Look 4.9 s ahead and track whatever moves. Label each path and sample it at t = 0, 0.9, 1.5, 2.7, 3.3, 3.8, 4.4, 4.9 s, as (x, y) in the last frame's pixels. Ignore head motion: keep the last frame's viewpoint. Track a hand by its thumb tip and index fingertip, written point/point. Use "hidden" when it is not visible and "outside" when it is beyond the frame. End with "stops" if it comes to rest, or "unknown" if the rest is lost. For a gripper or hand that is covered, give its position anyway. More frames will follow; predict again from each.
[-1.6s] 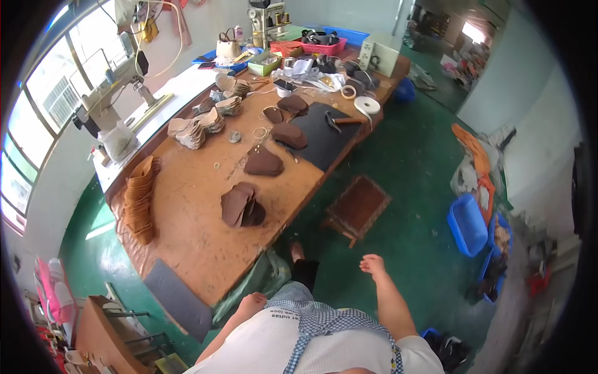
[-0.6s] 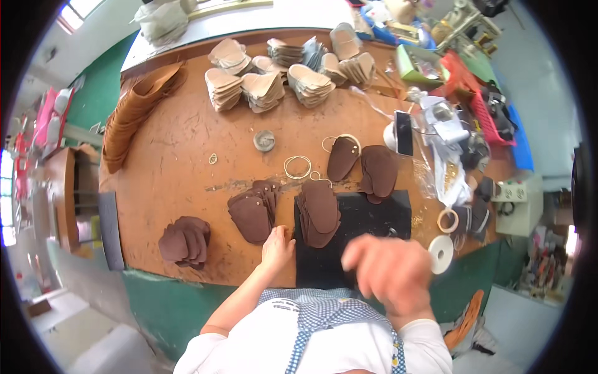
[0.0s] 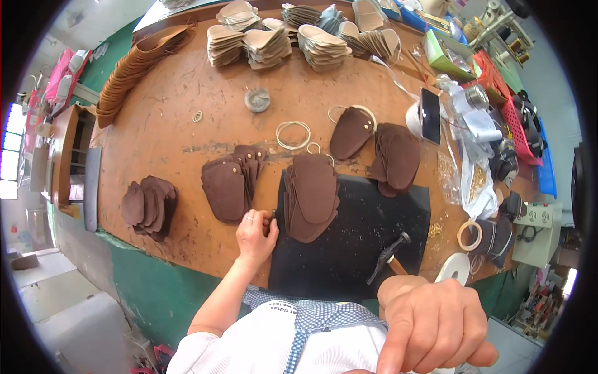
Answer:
brown leather piece: (315, 190) (315, 190) (313, 186) (318, 274) (316, 280) (318, 301) (319, 288) (322, 302)
small brass rivet: hidden hidden hidden (334, 262) (325, 266) (325, 268) (326, 271) hidden
left hand: (272, 219)/(267, 219) (261, 197)/(258, 196) (310, 165)/(302, 149) (316, 260)/(315, 251) (318, 269)/(321, 260) (324, 294)/(327, 288) (321, 275)/(322, 268) (324, 301)/(327, 302)
right hand: (500, 366)/(445, 366) (431, 247)/(431, 245) (439, 224)/(440, 223) (339, 265)/(336, 260) (327, 268)/(328, 265) (331, 293)/(334, 290) (326, 273)/(331, 269) (332, 309)/(337, 311)

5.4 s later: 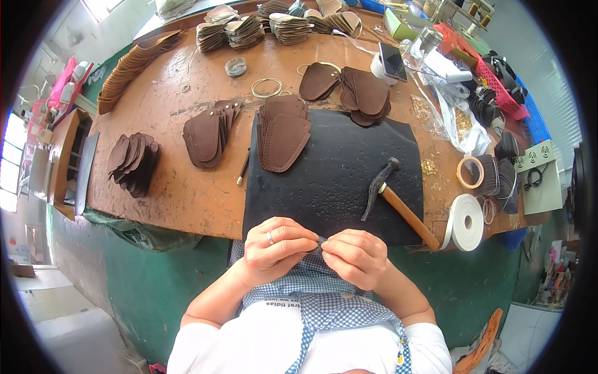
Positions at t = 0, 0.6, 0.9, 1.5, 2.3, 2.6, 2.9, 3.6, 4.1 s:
brown leather piece: (314, 245) (294, 247) (313, 243) (309, 240) (303, 242) (305, 242) (305, 243) (308, 243) (312, 242)
left hand: (307, 249)/(312, 242) (313, 249)/(312, 241) (312, 217)/(312, 215) (307, 216)/(307, 214) (301, 215)/(303, 217) (305, 220)/(304, 221) stops
right hand: (323, 253)/(327, 253) (326, 244)/(328, 244) (322, 216)/(322, 208) (319, 217)/(319, 206) (313, 221)/(318, 209) (313, 223)/(316, 208) (313, 221)/(318, 203) stops

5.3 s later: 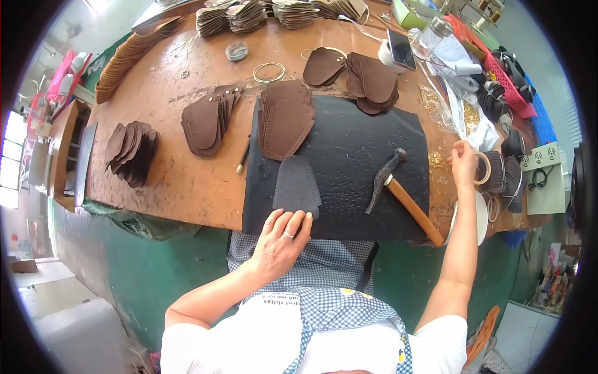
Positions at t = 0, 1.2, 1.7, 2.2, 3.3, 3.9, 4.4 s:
metal rivet-setting punch: (243, 155) (243, 155) (246, 149) (235, 157) (236, 45) (217, 55) (289, 193)
left hand: (299, 238)/(308, 216) (304, 230)/(305, 219) (247, 157)/(240, 146) (226, 151)/(237, 145) (240, 47)/(236, 47) (216, 47)/(222, 51) (292, 196)/(292, 191)
right hand: (454, 148)/(454, 146) (316, 213)/(318, 208) (314, 211)/(317, 206) (396, 202)/(397, 199) (388, 212)/(388, 202) (390, 211)/(390, 198) (399, 194)/(403, 185)

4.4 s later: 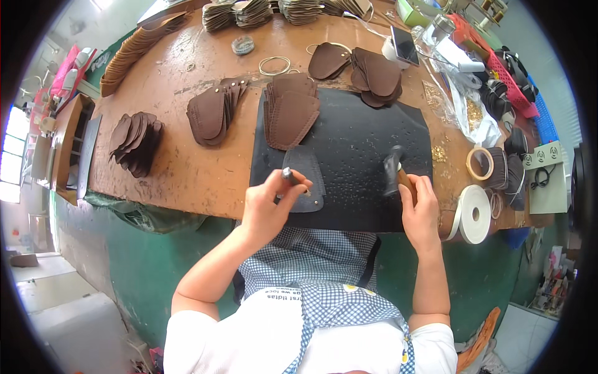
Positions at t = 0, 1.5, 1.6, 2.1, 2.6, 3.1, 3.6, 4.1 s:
wooden-handled hammer: (406, 182) (368, 215) (385, 207) (404, 194) (406, 198) stops
brown leather piece: (306, 178) (306, 178) (306, 178) (297, 180) (265, 158) (289, 204) (304, 217) (311, 215)
metal rivet-setting punch: (295, 181) (316, 199) (318, 194) (279, 175) (235, 153) (257, 172) (269, 185) (275, 187)
small brass rivet: (316, 202) hidden hidden (312, 202) (267, 141) (292, 178) (307, 188) hidden
left hand: (298, 186)/(298, 181) (320, 206)/(316, 199) (319, 205)/(316, 198) (298, 216)/(297, 202) (253, 156)/(252, 159) (272, 182)/(274, 188) (290, 192)/(291, 196) (294, 191)/(293, 195)
right hand: (404, 187)/(407, 178) (363, 225)/(358, 195) (372, 214)/(371, 180) (400, 190)/(403, 178) (399, 196)/(401, 183) (324, 190)/(316, 181) (314, 187)/(306, 189) (312, 187)/(313, 188)

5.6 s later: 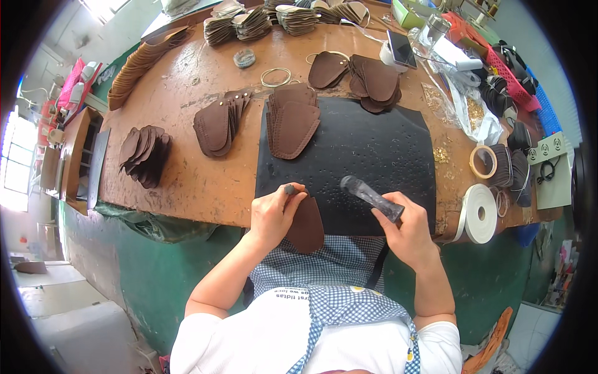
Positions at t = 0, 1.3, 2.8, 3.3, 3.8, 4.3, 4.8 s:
wooden-handled hammer: (385, 210) (403, 200) (409, 200) stops
brown leather piece: (305, 224) (296, 215) (212, 130) stops
brown leather piece: (294, 129) (294, 129) (294, 129) (294, 129) (294, 129) (296, 132) (293, 164)
metal rivet-setting punch: (290, 192) (265, 198) (267, 187) (269, 184) (264, 184) (259, 167) (253, 144)
left hand: (300, 194)/(298, 187) (284, 202)/(275, 196) (273, 183)/(271, 174) (272, 179)/(271, 173) (269, 178)/(268, 174) (303, 126)/(300, 104) (288, 149)/(283, 139)
right hand: (378, 209)/(384, 202) (390, 191)/(391, 181) (441, 177)/(441, 174) (438, 171)/(440, 168) (431, 167)/(432, 166) (445, 172)/(446, 171) (388, 178)/(382, 169)

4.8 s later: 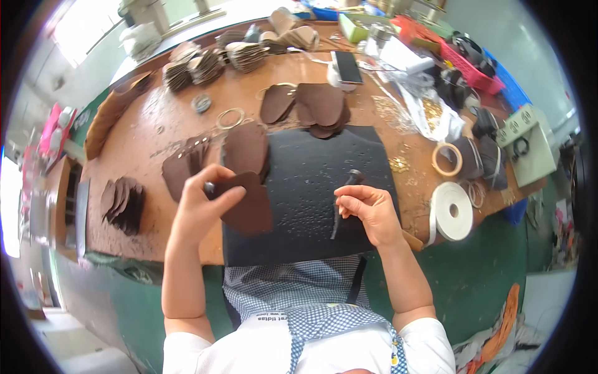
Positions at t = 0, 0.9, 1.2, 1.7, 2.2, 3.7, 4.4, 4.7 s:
brown leather piece: (245, 203) (266, 252) (268, 252) (275, 256) (277, 257) (280, 264) (280, 277) (277, 267)
metal rivet-setting punch: (209, 189) (243, 243) (244, 242) (250, 242) (258, 254) (255, 299) (249, 257) (247, 244)
small brass rivet: hidden (288, 226) (284, 235) (282, 235) (286, 242) hidden hidden (282, 238)
left hand: (241, 189)/(236, 180) (266, 237)/(268, 231) (269, 236)/(271, 229) (277, 238)/(279, 230) (280, 249)/(280, 239) (277, 274)/(285, 271) (282, 251)/(281, 245) (273, 236)/(277, 236)
right hand: (343, 199)/(336, 192) (294, 226)/(283, 220) (288, 233)/(286, 227) (288, 236)/(287, 230) (289, 242)/(291, 233) (295, 277)/(297, 278) (289, 251)/(294, 232) (286, 242)/(285, 225)

